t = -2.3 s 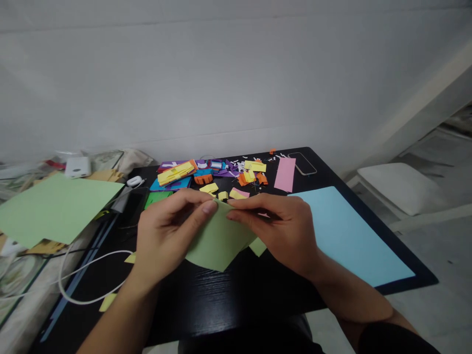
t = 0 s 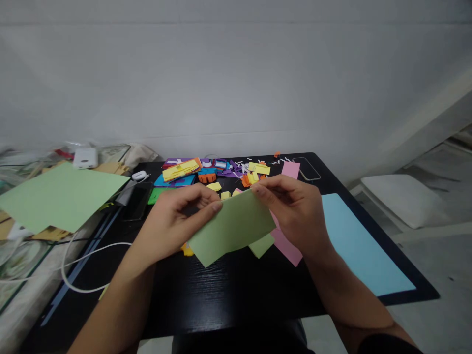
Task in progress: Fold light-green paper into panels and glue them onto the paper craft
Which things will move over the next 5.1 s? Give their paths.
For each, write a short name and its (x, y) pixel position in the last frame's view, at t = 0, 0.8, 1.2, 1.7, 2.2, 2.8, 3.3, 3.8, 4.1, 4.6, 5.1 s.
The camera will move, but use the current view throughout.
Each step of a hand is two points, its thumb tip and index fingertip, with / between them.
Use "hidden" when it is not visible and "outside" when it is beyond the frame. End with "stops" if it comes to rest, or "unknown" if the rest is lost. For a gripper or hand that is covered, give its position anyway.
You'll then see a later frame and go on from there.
folded light-green paper sheet: (230, 225) (230, 213) (221, 218) (229, 217) (231, 222) (231, 225) (230, 224) (228, 222) (225, 214) (226, 239) (221, 213)
left hand: (219, 203)/(218, 210) (217, 195)/(214, 196) (223, 200)/(215, 179) (218, 196)/(218, 189) (222, 207)/(228, 202) (222, 204)/(231, 199) (218, 202)/(229, 198) (215, 195)/(222, 191) (210, 189)/(211, 183) (227, 204)/(223, 199) (202, 179)/(196, 185)
right hand: (254, 186)/(253, 191) (244, 196)/(248, 195) (229, 219)/(228, 217) (234, 202)/(233, 198) (243, 202)/(243, 183) (245, 196)/(245, 188) (244, 194)/(242, 195) (240, 195)/(240, 201) (236, 197)/(237, 202) (221, 214)/(230, 222) (248, 195)/(247, 202)

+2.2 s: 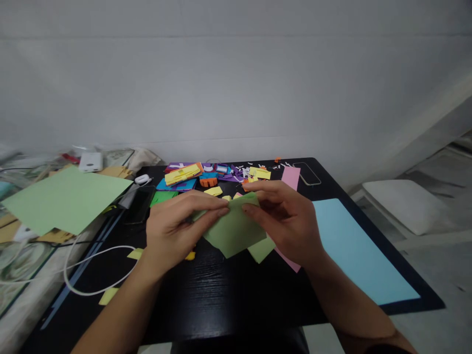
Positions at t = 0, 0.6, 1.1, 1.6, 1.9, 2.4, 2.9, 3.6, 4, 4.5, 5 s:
folded light-green paper sheet: (232, 226) (231, 230) (230, 228) (228, 227) (225, 219) (226, 244) (221, 218) (221, 212) stops
left hand: (222, 211)/(229, 207) (223, 209)/(231, 204) (219, 207)/(230, 203) (216, 200)/(223, 196) (211, 194)/(212, 189) (227, 209)/(224, 204) (203, 184)/(198, 189) (206, 182)/(204, 185) (210, 181)/(209, 185) (211, 180)/(209, 184) (217, 183)/(217, 186)
right hand: (243, 207)/(243, 189) (245, 201)/(245, 194) (244, 199)/(242, 200) (241, 200)/(240, 206) (236, 202)/(237, 207) (221, 219)/(231, 226) (248, 200)/(248, 207) (256, 201)/(242, 184) (257, 201)/(242, 183) (256, 196)/(244, 179) (252, 198)/(245, 180)

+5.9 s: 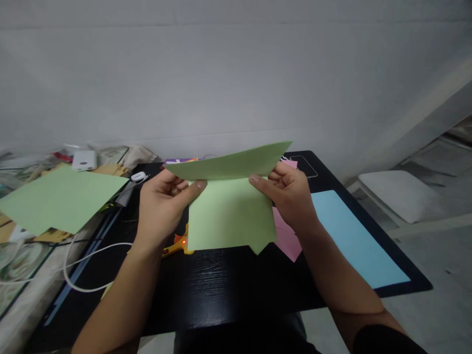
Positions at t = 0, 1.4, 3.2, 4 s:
folded light-green paper sheet: (230, 197) (220, 289) hidden (215, 259)
layered paper craft with light-green cover: (260, 248) (249, 228) (239, 264) (235, 259)
left hand: (204, 183)/(196, 175) (207, 286)/(208, 266) unknown
right hand: (250, 177)/(250, 169) (261, 233)/(260, 226) (238, 261)/(247, 230) (233, 260)/(228, 244)

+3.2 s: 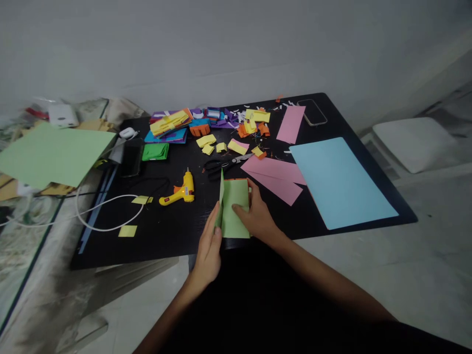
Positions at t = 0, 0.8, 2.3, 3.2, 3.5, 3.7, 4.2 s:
folded light-green paper sheet: hidden (213, 204) (228, 207) (200, 207) (218, 218) (220, 220) (220, 249)
layered paper craft with light-green cover: (236, 207) (232, 203) (242, 197) (256, 222) stops
right hand: (234, 205)/(244, 180) (230, 205)/(225, 192) (229, 218)/(227, 193) (226, 197)/(218, 182) (222, 202)/(220, 197) (231, 203)/(223, 198) (242, 215)/(227, 215)

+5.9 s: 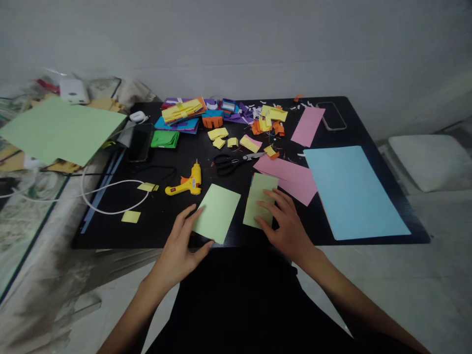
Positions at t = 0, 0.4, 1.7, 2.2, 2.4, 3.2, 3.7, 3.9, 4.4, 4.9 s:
folded light-green paper sheet: (217, 213) (215, 213) hidden (218, 204) (215, 203) (218, 203) (216, 203) (216, 203) (233, 200) (238, 208)
layered paper craft with light-green cover: (260, 201) (260, 201) (272, 195) (243, 207) (242, 208) (242, 209) (238, 208) (236, 206) (244, 195) (243, 207)
left hand: (209, 238)/(204, 209) (199, 224)/(199, 222) unknown
right hand: (258, 215)/(255, 204) (251, 201)/(270, 175) (263, 183)/(272, 158) (244, 203)/(248, 174) (245, 202)/(242, 179) (235, 214)/(235, 197) (225, 213)/(227, 192) (227, 211)/(224, 193) (229, 215)/(225, 194) (248, 189)/(244, 176)

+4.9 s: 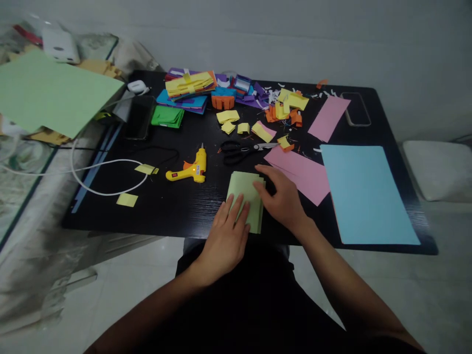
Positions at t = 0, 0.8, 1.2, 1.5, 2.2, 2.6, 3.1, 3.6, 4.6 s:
folded light-green paper sheet: (244, 201) (245, 207) (251, 207) (250, 207) (253, 209) (236, 201) (260, 162) (316, 69) (298, 89)
layered paper craft with light-green cover: (250, 201) (256, 198) (272, 199) (269, 195) (272, 199) (290, 185) (292, 179) (338, 159) (338, 159)
left hand: (247, 227)/(253, 203) (233, 215)/(230, 193) (237, 214)/(242, 205) (237, 211)/(237, 199) (236, 214)/(237, 204) (224, 206)/(224, 195) (240, 174)/(254, 161) (275, 92)/(308, 43) (249, 86)/(291, 44)
right hand: (257, 182)/(254, 167) (257, 200)/(264, 184) (266, 208)/(277, 192) (273, 199)/(273, 186) (281, 192)/(276, 188) (316, 167)/(310, 164) (308, 140)/(306, 137) (326, 80)/(366, 21) (331, 81)/(372, 32)

